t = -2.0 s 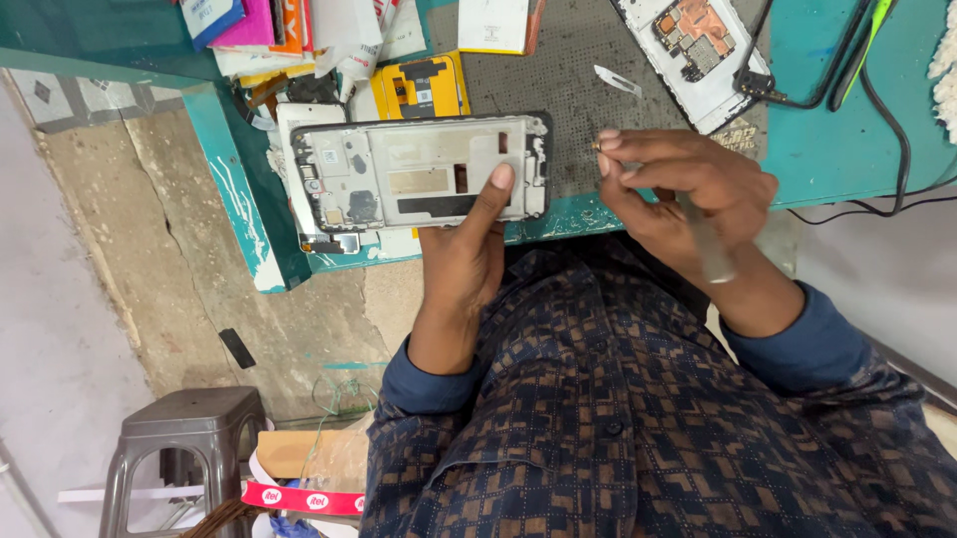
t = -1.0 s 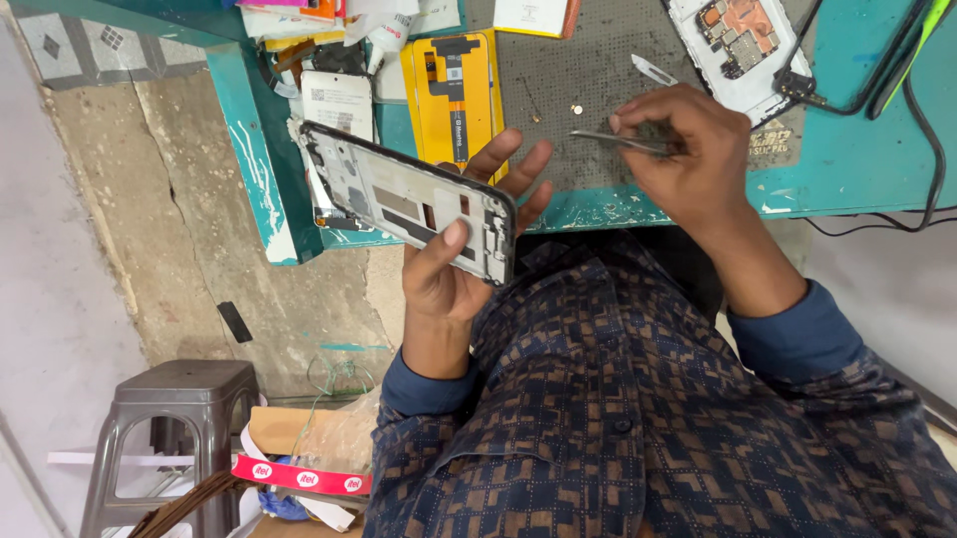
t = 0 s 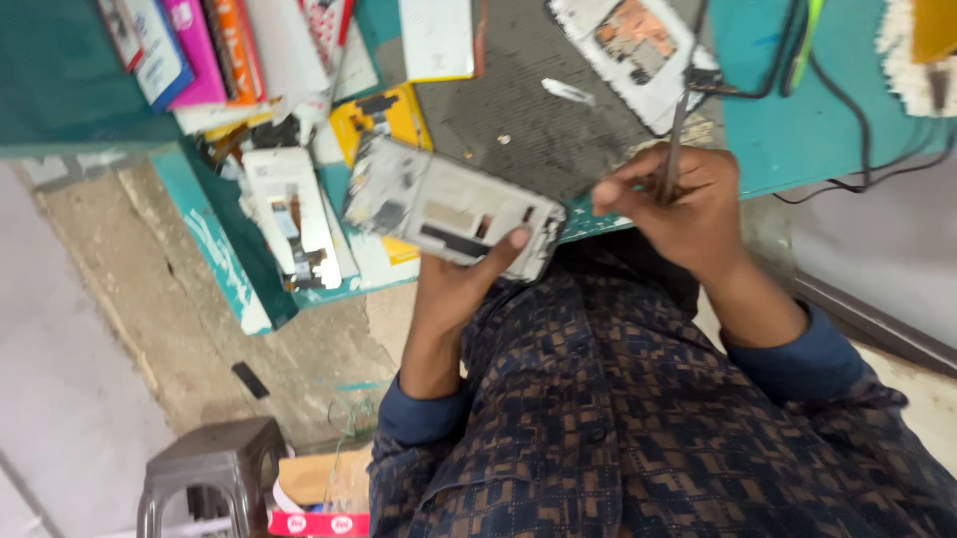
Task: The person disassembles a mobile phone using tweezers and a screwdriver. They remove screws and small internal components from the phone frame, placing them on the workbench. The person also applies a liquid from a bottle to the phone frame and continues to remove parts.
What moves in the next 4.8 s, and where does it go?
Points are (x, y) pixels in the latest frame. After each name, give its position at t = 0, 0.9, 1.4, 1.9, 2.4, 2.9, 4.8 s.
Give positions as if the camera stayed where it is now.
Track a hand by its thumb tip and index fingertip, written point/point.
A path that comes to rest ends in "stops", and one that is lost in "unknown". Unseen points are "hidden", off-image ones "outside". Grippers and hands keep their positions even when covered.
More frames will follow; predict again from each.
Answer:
phone mid-frame: (453, 208) (523, 156) (484, 190) (470, 253) (498, 264) (519, 282) (575, 343)
metal tweezers: (674, 142) (717, 151) (655, 206) (626, 121) (575, 123) (575, 138) (585, 137)
left hand: (520, 229)/(490, 199) (464, 211)/(426, 187) (385, 226)/(437, 133) (449, 233)/(484, 183) (506, 273)/(529, 193) (521, 292)/(561, 227) (582, 302)/(585, 198)
right hand: (605, 187)/(607, 182) (655, 216)/(655, 191) (612, 233)/(606, 204) (629, 145)/(632, 116) (580, 143)/(599, 130) (616, 130)/(630, 123) outside

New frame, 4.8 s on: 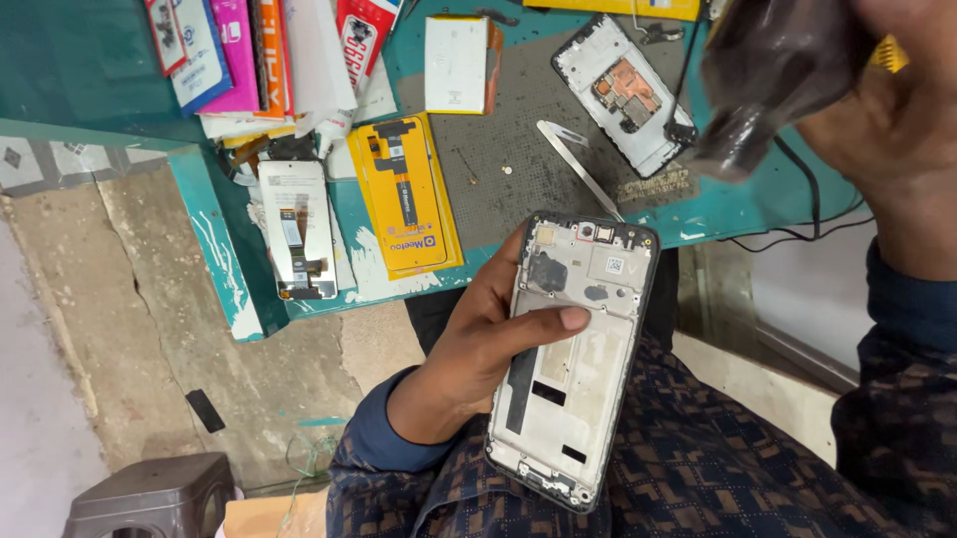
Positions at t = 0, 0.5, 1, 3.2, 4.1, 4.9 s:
phone mid-frame: (573, 359) (574, 372) (577, 372) (471, 324) (513, 285) (536, 277)
dark brown bottle: (781, 67) (705, 112) (683, 127) hidden hidden hidden
left hand: (582, 318)/(585, 226) (582, 338)/(582, 241) (583, 337)/(583, 244) (473, 297)/(448, 213) (510, 262)/(475, 189) (541, 244)/(514, 150)
right hand: (782, 51)/outside (705, 114)/(711, 115) (705, 118)/(692, 169) (670, 74)/(666, 70) (625, 139)/(626, 140) (586, 155)/(593, 144)

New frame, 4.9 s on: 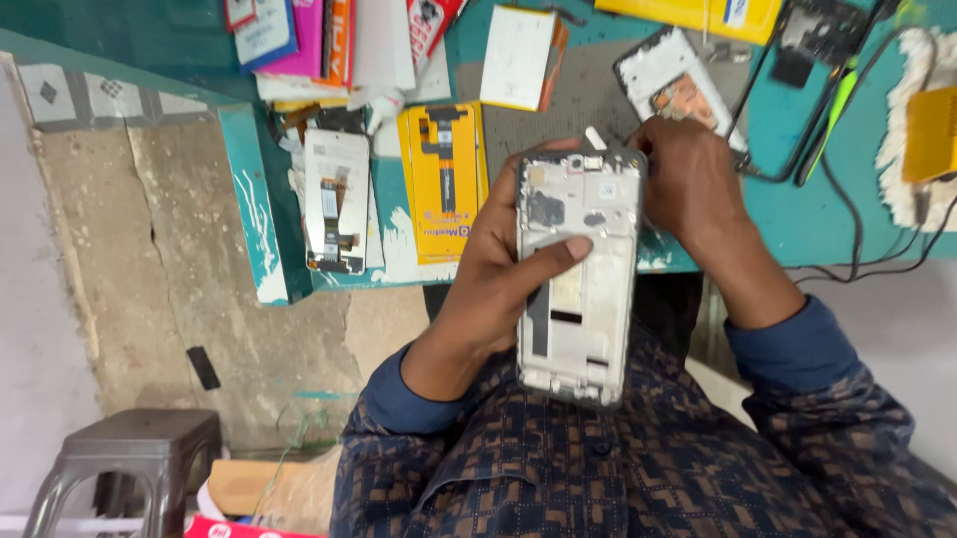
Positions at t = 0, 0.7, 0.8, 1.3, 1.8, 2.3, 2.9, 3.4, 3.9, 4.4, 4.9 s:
phone mid-frame: (579, 276) (625, 313) (624, 309) (628, 268) (639, 280) (629, 266) (626, 264) (635, 263) (631, 263) (618, 255) (469, 244)
scalpel blade: hidden hidden hidden (811, 37) (757, 114) (656, 257) (656, 243) (738, 231) (734, 226) (710, 209) (646, 155)
left hand: (590, 245)/(574, 148) (633, 275)/(583, 139) (628, 271)/(577, 145) (601, 211)/(599, 133) (586, 217)/(599, 207) (591, 227)/(601, 207) (590, 222)/(600, 207) (600, 217)/(606, 202) (591, 213)/(601, 200) (582, 198)/(589, 192) (379, 200)/(397, 168)
right hand: (629, 164)/(639, 153) (759, 135)/(772, 100) (802, 110)/(822, 92) (831, 46)/(839, 19) (862, 331)/(896, 318) (686, 281)/(772, 289) (666, 247)/(749, 256) (712, 228)/(730, 221) (708, 220)/(716, 212) (705, 207)/(715, 194) (631, 138)/(633, 130)

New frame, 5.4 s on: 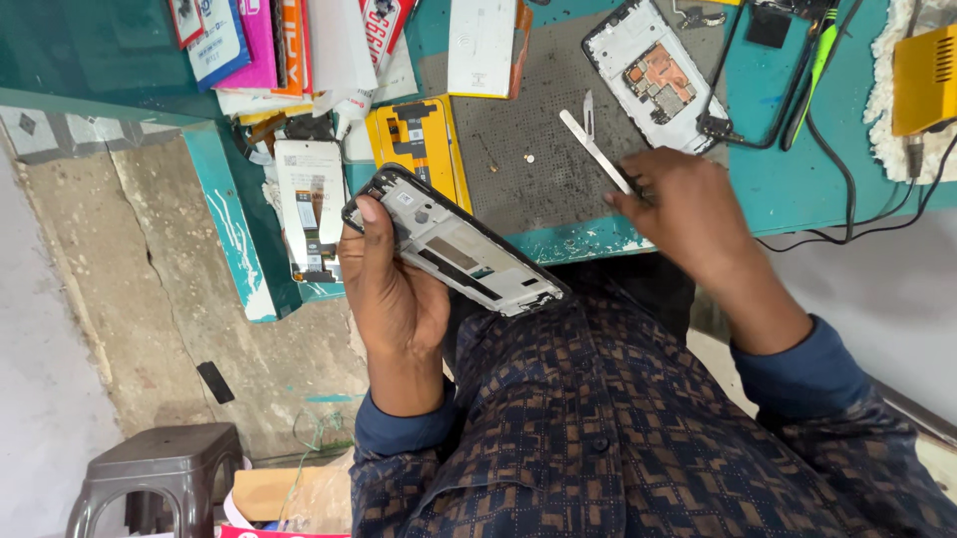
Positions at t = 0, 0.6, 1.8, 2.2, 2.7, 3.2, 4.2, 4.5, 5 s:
phone mid-frame: (456, 244) (526, 255) (600, 265) (602, 262) (616, 274) (617, 272) (589, 203) (580, 199) (519, 234)
metal tweezers: (600, 155) (746, 90) (794, 407) hidden (870, 332) (886, 332) (695, 58) (723, 48) (607, 146)
left hand: (361, 207)/(379, 178) (458, 188)/(473, 203) (556, 233)/(561, 218) (559, 229)/(562, 217) (574, 236)/(584, 224) (571, 230)/(578, 220) (530, 131)/(520, 92) (526, 137)/(527, 106) (465, 184)/(462, 158)
right hand: (616, 193)/(626, 167) (720, 153)/(716, 105) (672, 298)/(743, 276) (687, 239)/(721, 218) (714, 270)/(768, 247) (709, 271)/(762, 248) (617, 92)/(622, 71) (662, 79)/(666, 56) (627, 182)/(632, 132)

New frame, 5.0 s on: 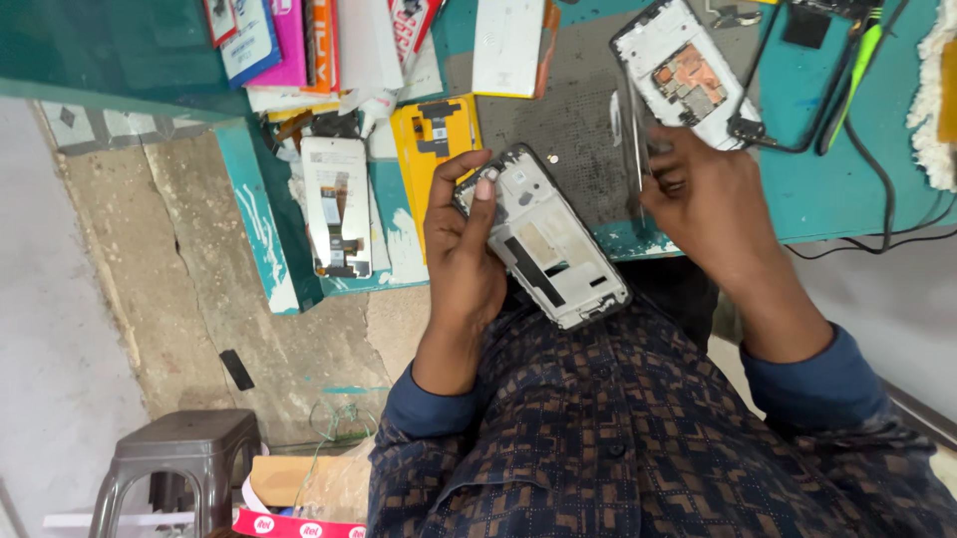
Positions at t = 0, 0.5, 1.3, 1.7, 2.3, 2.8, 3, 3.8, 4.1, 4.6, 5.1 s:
phone mid-frame: (541, 236) (556, 241) (539, 246) (487, 254) (561, 272) (566, 289) (560, 291) (587, 300) (591, 301) (592, 294) (591, 287)
metal tweezers: (634, 149) (589, 120) (589, 120) (589, 120) (589, 120) (589, 120) (609, 134) (722, 242) (691, 256) (679, 255) (683, 236)
left hand: (488, 185)/(486, 159) (510, 198)/(512, 166) (497, 199)/(495, 169) (434, 216)/(417, 184) (524, 219)/(509, 178) (531, 228)/(522, 184) (522, 230)/(512, 181) (541, 256)/(530, 210) (545, 265)/(531, 220) (548, 262)/(531, 217) (553, 266)/(536, 221)
right hand: (652, 184)/(659, 134) (559, 213)/(570, 197) (535, 225)/(544, 212) (587, 149)/(584, 147) (622, 229)/(629, 200) (630, 199)/(636, 181) (624, 190)/(638, 167) (747, 236)/(786, 207) (710, 253)/(754, 217) (701, 255)/(737, 217) (697, 233)/(734, 209)

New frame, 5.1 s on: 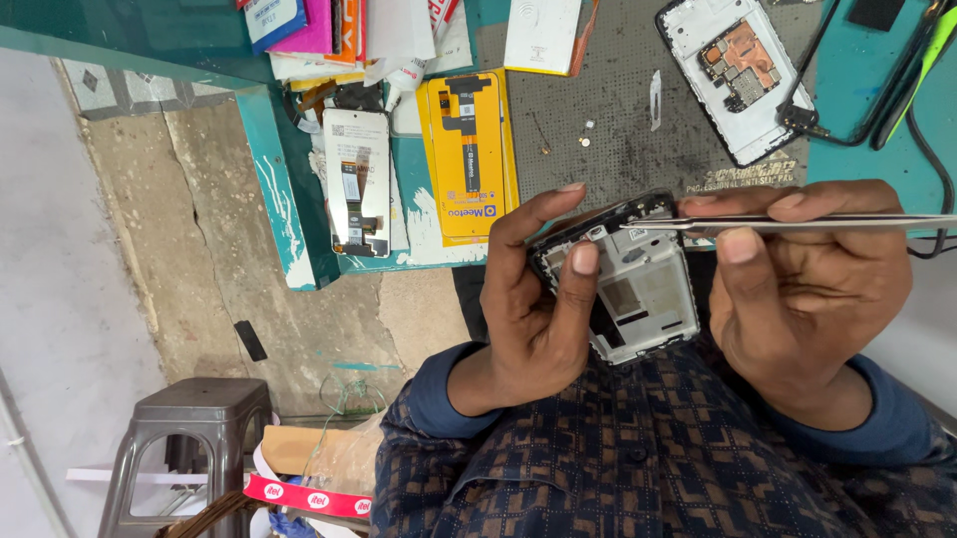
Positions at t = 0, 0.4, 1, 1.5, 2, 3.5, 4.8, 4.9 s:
phone mid-frame: (624, 279) (621, 275) (622, 274) (621, 273) (618, 268) (621, 272) (616, 362) (618, 365)
metal tweezers: (792, 223) (794, 193) (799, 170) (774, 202) (751, 221) (759, 197) (823, 226) (822, 233)
left hand: (583, 255)/(568, 206) (580, 248)/(566, 198) (581, 242)/(564, 190) (576, 228)/(564, 182) (592, 226)/(568, 179) (605, 247)/(567, 188) (623, 278)/(632, 292) (624, 286)/(632, 301)
right hand: (744, 228)/(788, 203) (735, 218)/(764, 192) (741, 199)/(758, 173) (724, 218)/(761, 186) (713, 226)/(756, 195) (731, 219)/(766, 187) (806, 261)/(818, 207) (803, 278)/(824, 218)

